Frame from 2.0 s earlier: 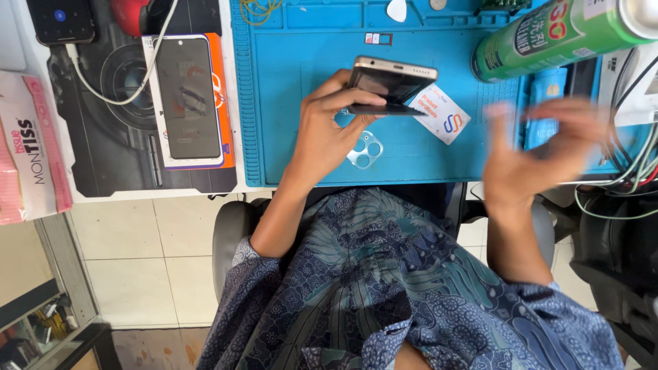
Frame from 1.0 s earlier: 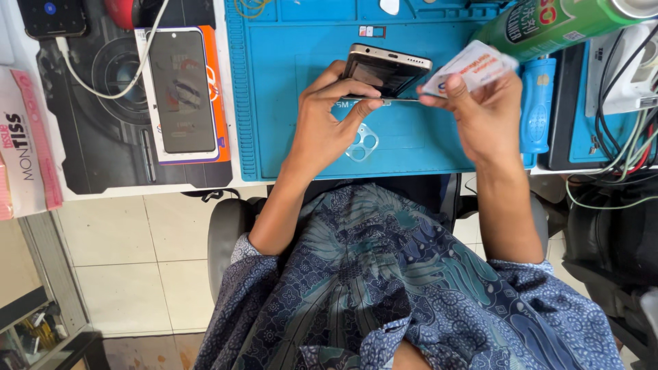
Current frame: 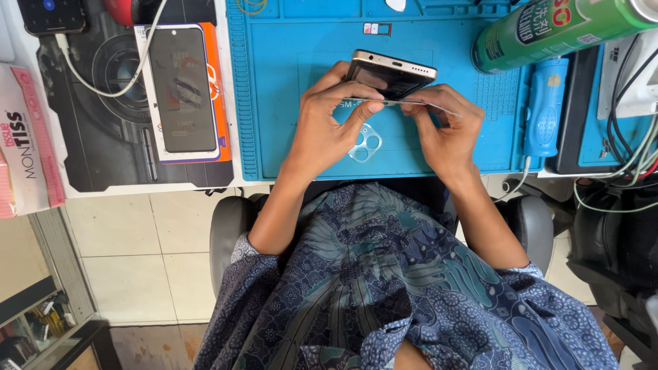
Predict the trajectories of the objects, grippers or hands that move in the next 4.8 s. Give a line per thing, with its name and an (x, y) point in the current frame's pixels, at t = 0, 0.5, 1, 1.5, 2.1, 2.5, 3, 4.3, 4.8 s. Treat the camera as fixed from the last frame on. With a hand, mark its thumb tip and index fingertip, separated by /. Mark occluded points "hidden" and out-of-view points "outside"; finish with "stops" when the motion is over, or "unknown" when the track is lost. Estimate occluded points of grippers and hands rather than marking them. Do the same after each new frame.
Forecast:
yellow smartphone with loose back cover: (389, 77) (389, 83) (385, 93) (380, 105) (377, 108) (377, 109) (377, 110) (393, 112) (391, 111)
white plastic card with logo: (432, 107) (430, 109) (426, 115) (426, 123) (423, 127) (421, 128) (422, 127) (429, 112) (428, 122)
left hand: (383, 106)/(380, 95) (377, 107)/(381, 96) (363, 114)/(378, 100) (358, 117)/(380, 107) (353, 118)/(379, 110) (355, 118)/(378, 110) (349, 117)/(377, 111) (349, 137)/(380, 115) (361, 138)/(379, 116)
right hand: (409, 100)/(408, 94) (413, 103)/(407, 100) (410, 106)/(407, 103) (412, 110)/(410, 103) (414, 116)/(411, 109) (412, 119)/(411, 111) (414, 120)/(411, 113) (422, 106)/(419, 98) (434, 116)/(427, 103)

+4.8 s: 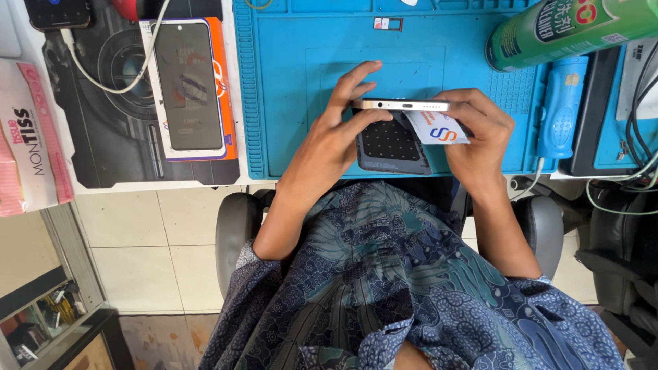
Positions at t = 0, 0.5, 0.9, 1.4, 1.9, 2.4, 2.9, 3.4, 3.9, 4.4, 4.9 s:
white plastic card with logo: (437, 126) (429, 120) (457, 134) (442, 129) (435, 136) (442, 128) (449, 147) (410, 132) (396, 129) (399, 123) (460, 134)
left hand: (368, 140)/(386, 120) (369, 144)/(388, 120) (363, 144)/(389, 121) (365, 142)/(391, 122) (374, 137)/(392, 121) (368, 133)/(374, 121) (361, 134)/(374, 121) (371, 137)/(373, 122) (366, 135)/(370, 119) stops
right hand: (443, 119)/(437, 106) (429, 113)/(428, 105) (458, 120)/(454, 112) (438, 123)/(442, 112) (424, 129)/(421, 109) (439, 126)/(420, 108) (438, 135)/(446, 122) (446, 130)/(434, 116) (435, 126)/(428, 112) (442, 121)/(444, 118) (474, 133)/(475, 124)

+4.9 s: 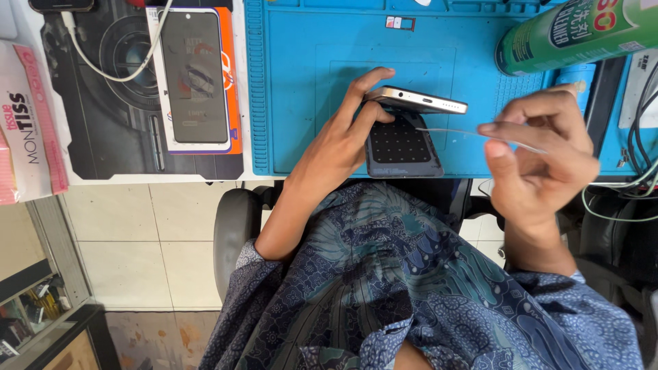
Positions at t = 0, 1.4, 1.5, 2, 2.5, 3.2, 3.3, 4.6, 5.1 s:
yellow smartphone with loose back cover: (413, 110) (415, 119) (413, 119) (412, 116) (412, 119) (405, 74) (405, 69) (432, 71) (430, 72)
white plastic card with logo: (475, 135) (417, 132) (416, 133) (432, 128) (475, 153) (463, 102) stops
left hand: (373, 136)/(385, 113) (382, 145)/(389, 127) (380, 144)/(389, 127) (377, 146)/(390, 123) (382, 145)/(398, 116) (405, 101)/(401, 88) (399, 93)/(398, 85) (367, 78)/(419, 54) (368, 79)/(415, 53)
right hand: (489, 134)/(489, 126) (444, 138)/(432, 121) (444, 140)/(430, 122) (440, 129)/(439, 121) (474, 153)/(492, 141) (416, 120)/(443, 81) (422, 113)/(439, 83) (421, 102)/(416, 92) (425, 100)/(420, 84)

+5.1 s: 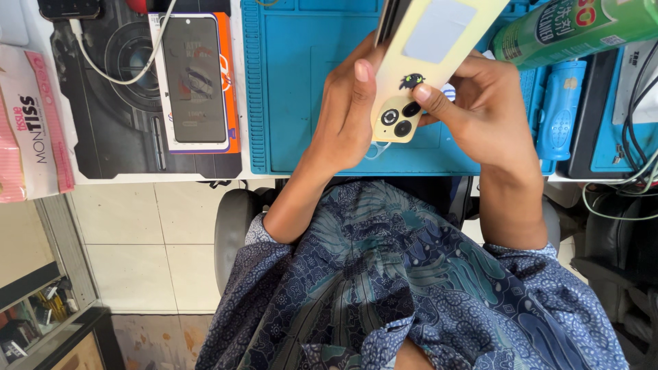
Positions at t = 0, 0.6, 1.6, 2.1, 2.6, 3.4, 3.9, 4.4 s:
yellow smartphone with loose back cover: (422, 60) (391, 55) (331, 61) (339, 52) (377, 75) (388, 77) (399, 79) (391, 85)
white plastic card with logo: (451, 90) (451, 90) (472, 86) (471, 80) stops
left hand: (359, 65)/(407, 42) (351, 55)/(356, 11) (354, 78)/(316, 28) (375, 71)/(324, 47) (364, 68)/(289, 29) (398, 97)/(393, 76) (392, 84)/(409, 74) (388, 94)/(407, 89)
right hand: (418, 88)/(413, 74) (425, 87)/(455, 32) (461, 130)/(452, 94) (402, 117)/(401, 98) (448, 75)/(435, 65) (454, 76)/(443, 69) (456, 76)/(447, 64) (563, 76)/(635, 64)

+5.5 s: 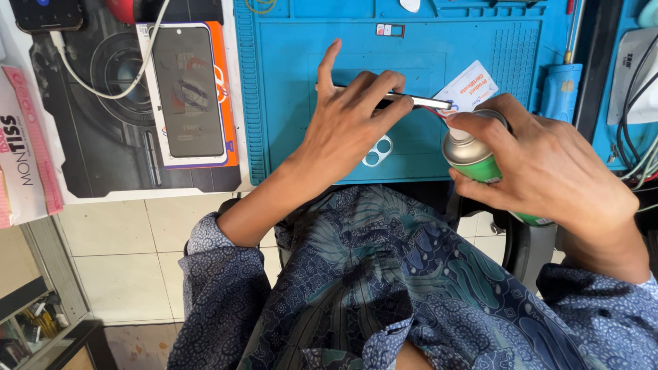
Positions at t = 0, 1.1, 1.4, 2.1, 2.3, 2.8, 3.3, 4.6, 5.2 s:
yellow smartphone with loose back cover: (388, 98) (387, 97) (387, 97) (387, 89) (387, 93) (390, 90) (379, 96) (358, 96) (353, 94)
white plastic card with logo: (467, 90) (467, 90) (467, 90) (467, 90) (467, 90) (467, 90) (467, 90) (456, 121) (368, 113)
green cleaner spray can: (493, 166) (483, 155) (484, 156) (571, 39) (569, 27) (577, 34) (577, 40) stops
left hand: (382, 110)/(402, 103) (381, 110)/(404, 102) (380, 109)/(403, 102) (378, 102)/(396, 93) (384, 105)/(397, 98) (408, 99)/(398, 96) (401, 107)/(391, 106) (384, 104)/(370, 105) (376, 101)/(367, 104)
right hand: (458, 183)/(460, 117) (463, 183)/(454, 118) (463, 182)/(456, 117) (605, 40)/(595, 37) (619, 18)/(611, 17) (581, 41)/(621, 14) (592, 74)/outside (455, 125)/(456, 94) (404, 108)/(403, 95)

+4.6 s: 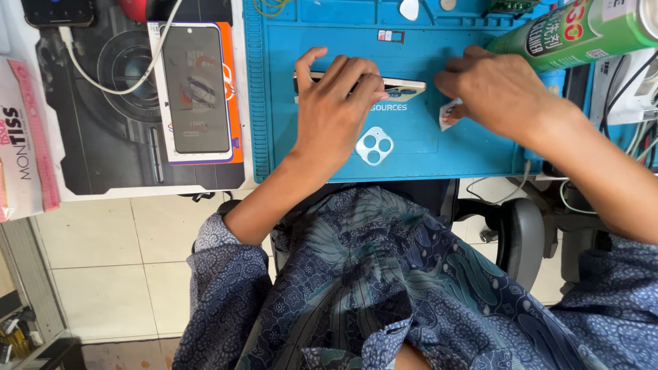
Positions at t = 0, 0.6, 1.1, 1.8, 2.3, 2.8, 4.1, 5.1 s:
white plastic card with logo: (452, 110) (387, 86) (390, 89) (392, 93) (404, 96) (417, 97) (421, 86) (417, 89)
left hand: (386, 94)/(374, 94) (379, 91)/(370, 93) (378, 90)/(367, 86) (378, 96)/(368, 96) (383, 98)/(372, 96) (384, 97)/(371, 92) (383, 95)/(387, 87) (383, 94)/(387, 91)
right hand: (449, 119)/(449, 90) (409, 91)/(410, 77) (422, 96)/(385, 76) (436, 101)/(420, 89) (436, 101)/(425, 91) (442, 101)/(431, 88) (429, 92)/(435, 83) (441, 99)/(435, 88)

